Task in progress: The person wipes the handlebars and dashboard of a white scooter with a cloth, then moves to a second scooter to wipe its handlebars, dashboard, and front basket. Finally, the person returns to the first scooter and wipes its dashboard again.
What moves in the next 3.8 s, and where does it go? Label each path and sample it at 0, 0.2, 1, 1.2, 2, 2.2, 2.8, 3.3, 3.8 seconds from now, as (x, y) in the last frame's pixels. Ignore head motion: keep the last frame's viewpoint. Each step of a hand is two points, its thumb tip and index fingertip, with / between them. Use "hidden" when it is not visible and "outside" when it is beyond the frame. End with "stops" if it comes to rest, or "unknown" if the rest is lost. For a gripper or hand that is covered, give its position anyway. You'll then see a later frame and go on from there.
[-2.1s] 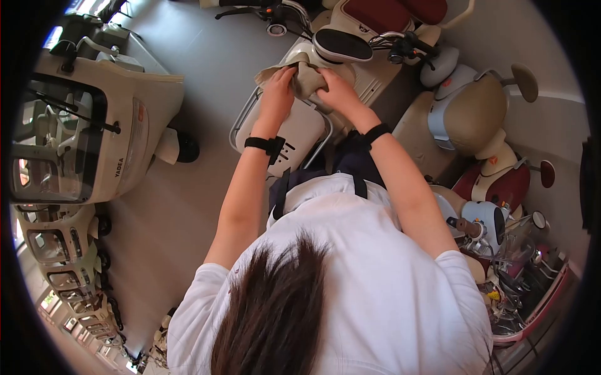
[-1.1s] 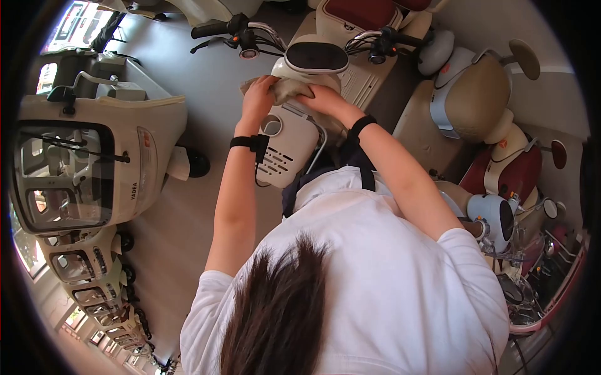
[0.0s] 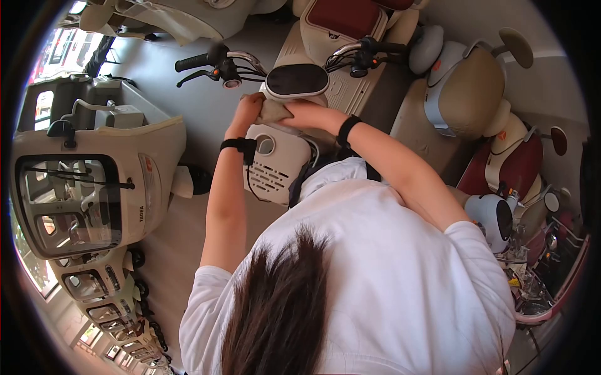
beige cleaning cloth: (273, 112) (290, 117) (259, 117) (259, 120) (257, 124) (261, 125) (255, 126) (258, 120) (288, 127)
left hand: (260, 99)/(264, 97) (278, 107)/(279, 104) (251, 104)/(259, 102) (248, 113)/(257, 108) (266, 124)/(265, 114) (273, 120)/(271, 114) (266, 124)/(266, 115) (261, 125)/(261, 116) (284, 146)/(279, 130)
right hand: (276, 125)/(273, 108) (293, 131)/(286, 113) (273, 134)/(262, 114) (276, 131)/(262, 111) (270, 127)/(250, 115) (279, 131)/(255, 116) (262, 129)/(254, 123) (275, 132)/(256, 122) (305, 129)/(291, 116)

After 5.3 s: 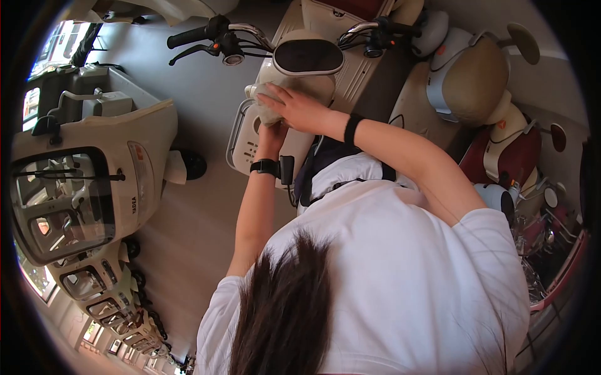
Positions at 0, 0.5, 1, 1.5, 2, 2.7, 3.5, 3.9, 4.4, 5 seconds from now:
beige cleaning cloth: (269, 105) (266, 107) (307, 92) (314, 95) (299, 93) (289, 92) (300, 75) (317, 57) (321, 45) (365, 12)
left hand: (287, 111)/(280, 95) (259, 102)/(269, 92) (300, 92)/(294, 85) (307, 115)/(307, 104) (288, 88)/(280, 88) (278, 90)/(275, 81) (268, 76)/(264, 62) (308, 81)/(307, 61) (320, 61)/(311, 49) (351, 45)/(344, 30)
right hand: (280, 117)/(257, 97) (265, 106)/(247, 93) (324, 99)/(313, 91) (345, 101)/(331, 90) (313, 103)/(306, 95) (306, 115)/(299, 93) (338, 92)/(324, 76) (325, 102)/(327, 62) (333, 73)/(324, 47) (390, 8)/outside

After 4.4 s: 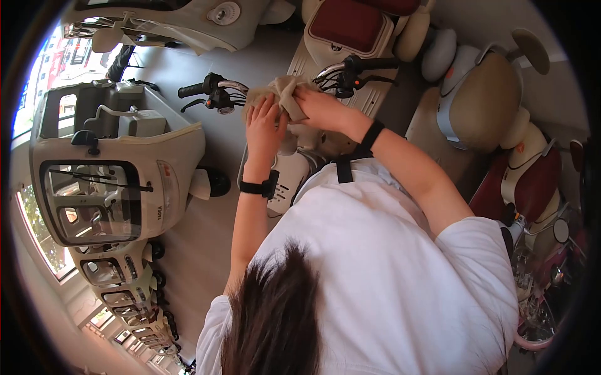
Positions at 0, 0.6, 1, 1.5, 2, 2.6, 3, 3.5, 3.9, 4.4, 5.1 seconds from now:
beige cleaning cloth: (285, 97) (319, 60) (357, 55) (354, 57) (365, 60) (366, 68) (358, 74) (354, 68) (355, 67) (332, 83) (271, 90)
left hand: (282, 113)/(277, 102) (316, 91)/(310, 78) (342, 74)/(339, 67) (343, 61)/(340, 56) (345, 75)/(346, 64) (352, 85)/(351, 71) (346, 81)/(345, 64) (338, 55)/(331, 59) (339, 52)/(329, 61) (312, 80)/(313, 69) (273, 112)/(258, 99)
right hand: (294, 122)/(289, 98) (335, 53)/(316, 45) (361, 64)/(363, 54) (349, 46)/(352, 54) (371, 84)/(373, 64) (375, 89)/(378, 75) (365, 84)/(370, 73) (368, 70)/(376, 78) (369, 75)/(377, 81) (344, 107)/(340, 81) (278, 107)/(270, 89)

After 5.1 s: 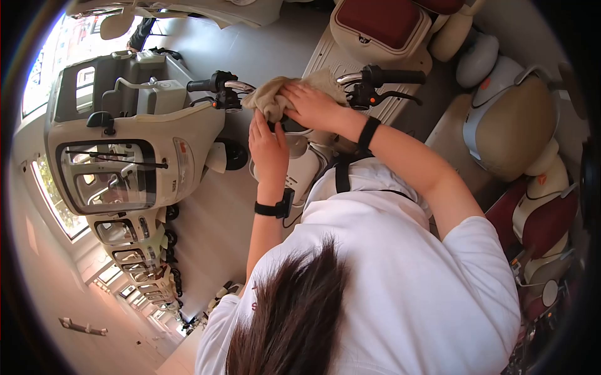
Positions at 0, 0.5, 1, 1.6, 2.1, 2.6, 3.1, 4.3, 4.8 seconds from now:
beige cleaning cloth: (278, 97) (284, 101) (268, 135) (273, 128) (267, 121) (277, 139) (299, 144) (408, 313) (421, 303)
left hand: (277, 124)/(263, 110) (262, 122)/(261, 114) (235, 162)/(234, 155) (285, 143)/(264, 127) (245, 129)/(241, 113) (264, 147)/(265, 132) (283, 145)/(282, 136) (392, 303)/(411, 315) (421, 296)/(440, 295)
right hand: (286, 116)/(280, 94) (301, 111)/(297, 87) (291, 153)/(265, 140) (292, 138)/(262, 115) (281, 138)/(273, 114) (299, 166)/(282, 142) (317, 165)/(315, 152) (390, 317)/(402, 315) (396, 311)/(414, 306)

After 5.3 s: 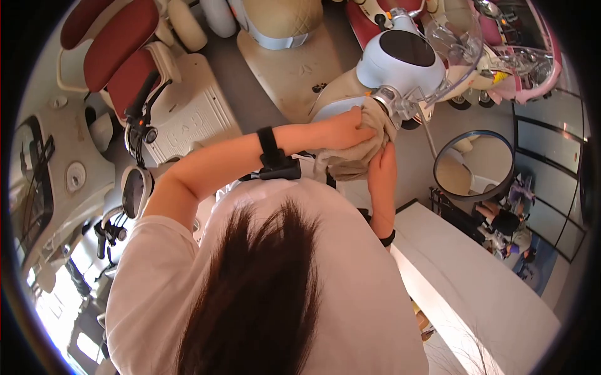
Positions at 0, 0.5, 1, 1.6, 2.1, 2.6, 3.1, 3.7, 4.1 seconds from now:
beige cleaning cloth: (362, 145) (364, 142) (370, 138) (382, 121) (386, 131) (385, 136) (375, 143) (374, 128) (372, 139)
left hand: (376, 135)/(353, 120) (381, 122)/(378, 129) (364, 144)/(349, 123) (360, 137)/(363, 117) (355, 156)/(360, 148) (357, 159)/(362, 153) (362, 133)/(372, 122) (360, 150)/(346, 140) (364, 140)/(354, 128)
right hand: (377, 145)/(378, 146) (389, 134)/(375, 123) (373, 156)/(376, 159) (391, 134)/(378, 130) (390, 146)/(396, 126) (387, 149)/(394, 136) (390, 138)/(395, 140) (375, 134)/(379, 144) (373, 148)/(376, 156)

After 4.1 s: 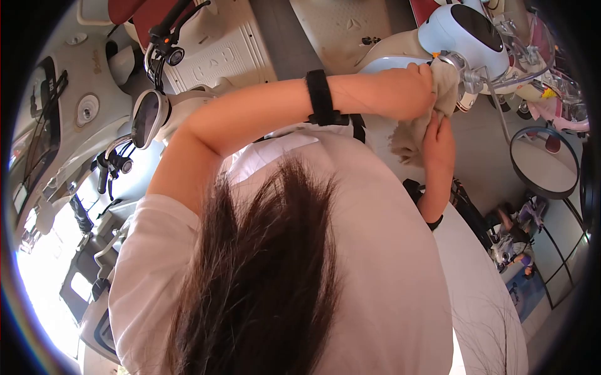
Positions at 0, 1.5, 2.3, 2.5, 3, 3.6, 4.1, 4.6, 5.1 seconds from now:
beige cleaning cloth: (435, 101) (400, 106) (404, 100) (436, 112) (435, 111) (436, 98) (423, 96) (435, 118) (398, 111)
left hand: (429, 99)/(419, 84) (396, 95)/(383, 90) (387, 118)/(379, 104) (416, 113)/(415, 100) (416, 84)/(430, 73) (426, 83)/(419, 72) (434, 70)/(414, 67) (420, 95)/(429, 75) (389, 88)/(370, 80)
right hand: (434, 112)/(432, 122) (404, 103)/(412, 88) (410, 116)/(415, 103) (436, 133)/(441, 127) (443, 126)/(441, 116) (443, 92)/(421, 88) (435, 88)/(416, 84) (428, 125)/(442, 117) (408, 101)/(417, 91)

